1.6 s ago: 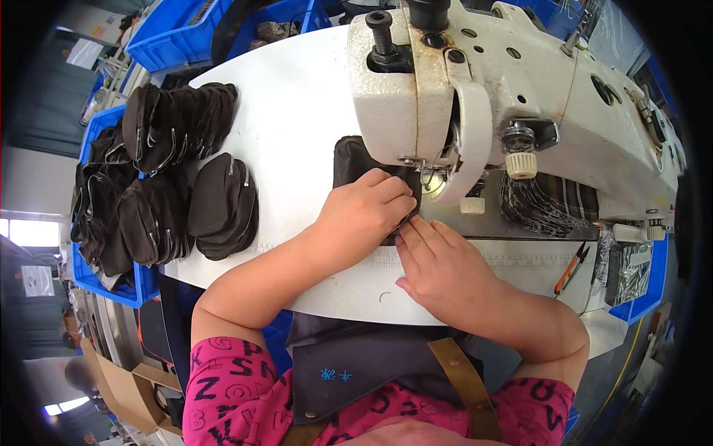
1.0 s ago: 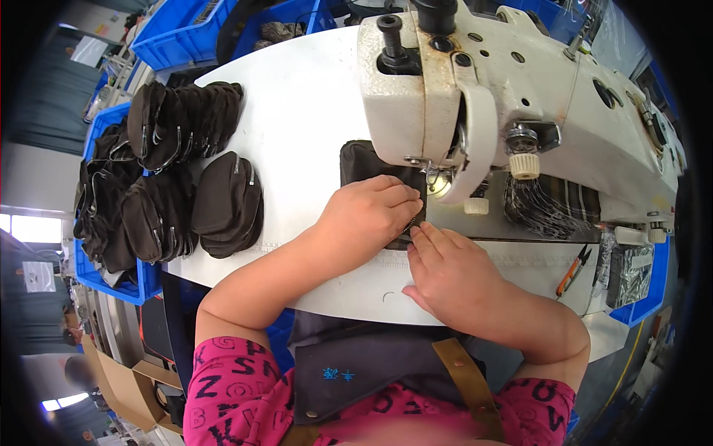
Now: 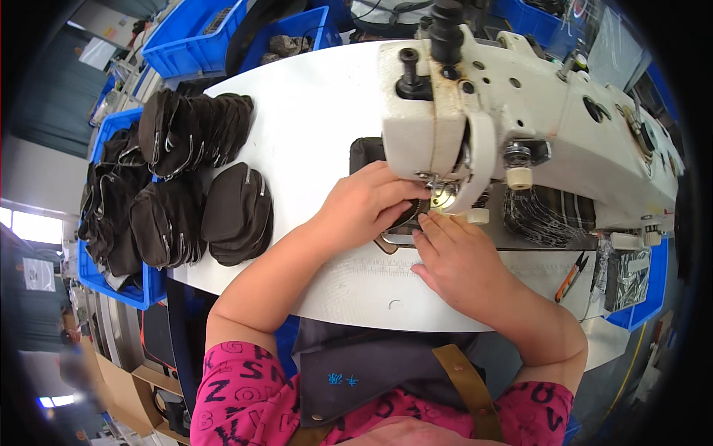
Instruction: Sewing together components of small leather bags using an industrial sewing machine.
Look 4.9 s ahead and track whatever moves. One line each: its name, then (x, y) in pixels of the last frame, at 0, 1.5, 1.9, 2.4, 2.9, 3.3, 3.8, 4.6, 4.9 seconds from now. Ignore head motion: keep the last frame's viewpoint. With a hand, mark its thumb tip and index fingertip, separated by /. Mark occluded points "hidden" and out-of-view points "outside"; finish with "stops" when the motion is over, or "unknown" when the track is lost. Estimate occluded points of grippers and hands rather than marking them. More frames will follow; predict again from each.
left hand: (403, 209)/(417, 195) (406, 214)/(413, 205) (407, 231)/(419, 217) (410, 217)/(415, 206) (407, 217)/(418, 204) (404, 216)/(419, 204) (404, 216)/(422, 202) stops

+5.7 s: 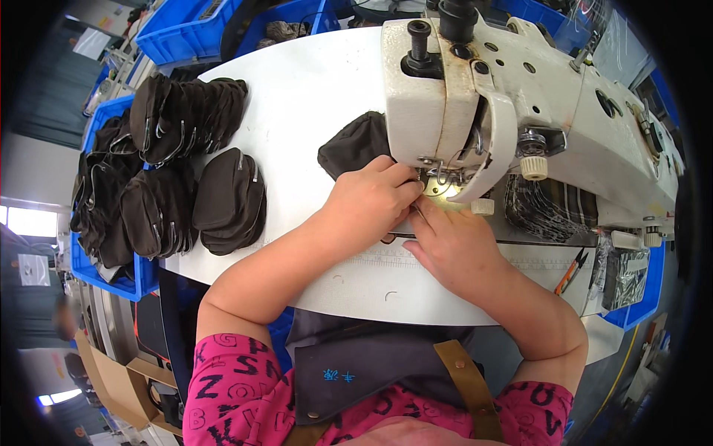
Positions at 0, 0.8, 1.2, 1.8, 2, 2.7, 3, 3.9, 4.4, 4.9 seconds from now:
dark brown zippered pouch: (363, 149) (359, 160) (357, 161) (361, 170) (361, 170) (355, 170) (364, 177) (364, 181) (365, 176) (365, 167)
left hand: (402, 206)/(413, 190) (412, 202)/(424, 181) (379, 188)/(411, 169) (389, 228)/(411, 205) (390, 228)/(415, 207) (399, 202)/(413, 196) (406, 220)/(414, 208) (413, 229)/(418, 218) (416, 218)/(416, 209) (411, 209)/(414, 196)
right hand: (416, 252)/(416, 213) (418, 240)/(426, 209) (405, 261)/(398, 227) (407, 264)/(409, 236) (406, 264)/(410, 239) (408, 267)/(406, 234) (419, 266)/(422, 250) (416, 269)/(421, 244) (425, 264)/(422, 233) (424, 253)/(423, 221)

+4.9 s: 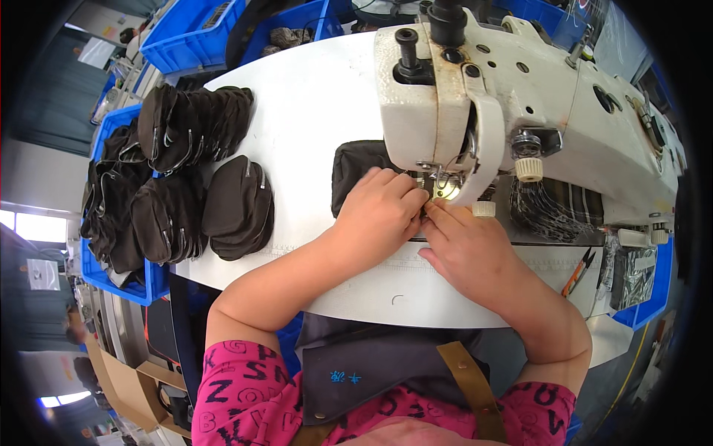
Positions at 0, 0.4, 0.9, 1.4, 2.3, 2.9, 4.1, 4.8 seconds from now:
dark brown zippered pouch: (370, 172) (371, 172) (369, 170) (371, 160) (370, 157) (373, 163) (366, 163) (366, 164)
left hand: (417, 213)/(420, 200) (419, 215)/(419, 208) (421, 210)/(419, 203) (409, 196)/(417, 181) (411, 197)/(412, 186) (414, 233)/(411, 225) (413, 198)/(416, 188) (416, 204)/(419, 196)
right hand: (431, 256)/(429, 225) (429, 261)/(429, 232) (429, 257)/(429, 224) (430, 246)/(429, 214) (423, 246)/(425, 215) (420, 244)/(426, 215) (423, 249)/(425, 214) (421, 257)/(421, 219)

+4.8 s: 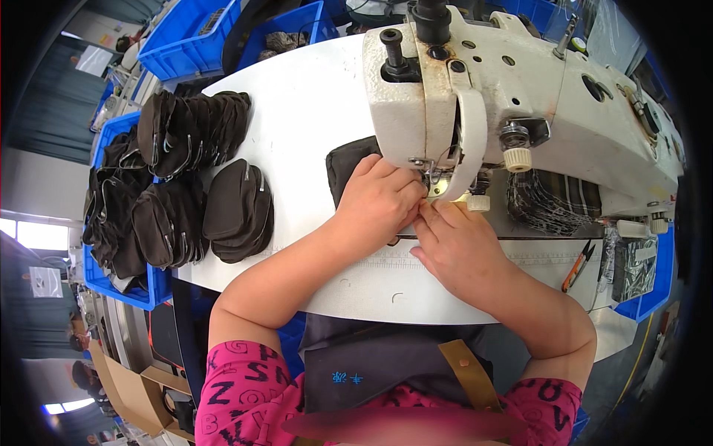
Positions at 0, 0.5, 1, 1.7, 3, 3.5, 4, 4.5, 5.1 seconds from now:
dark brown zippered pouch: (363, 164) (363, 165) (366, 164) (367, 170) (366, 179) (386, 190) (387, 218) stops
left hand: (413, 203)/(416, 194) (407, 211)/(414, 200) (401, 215)/(417, 200) (403, 217)/(421, 196) (413, 214)/(421, 184) (378, 242)/(399, 214) (411, 198)/(413, 179) (390, 173)/(377, 153) (392, 173)/(389, 144)
right hand: (420, 254)/(419, 217) (438, 230)/(436, 214) (451, 216)/(443, 203) (451, 215)/(442, 199) (451, 209)/(437, 185) (441, 224)/(439, 195) (432, 248)/(428, 240) (428, 239)/(428, 240) (434, 251)/(424, 229)

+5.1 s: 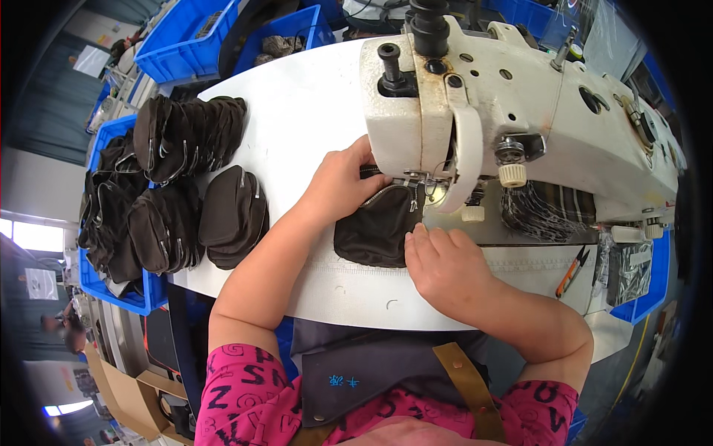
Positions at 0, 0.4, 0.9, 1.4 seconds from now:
left hand: (387, 181)/(383, 151) (384, 180)/(380, 159) (387, 176)/(383, 158) (372, 159)/(370, 148)

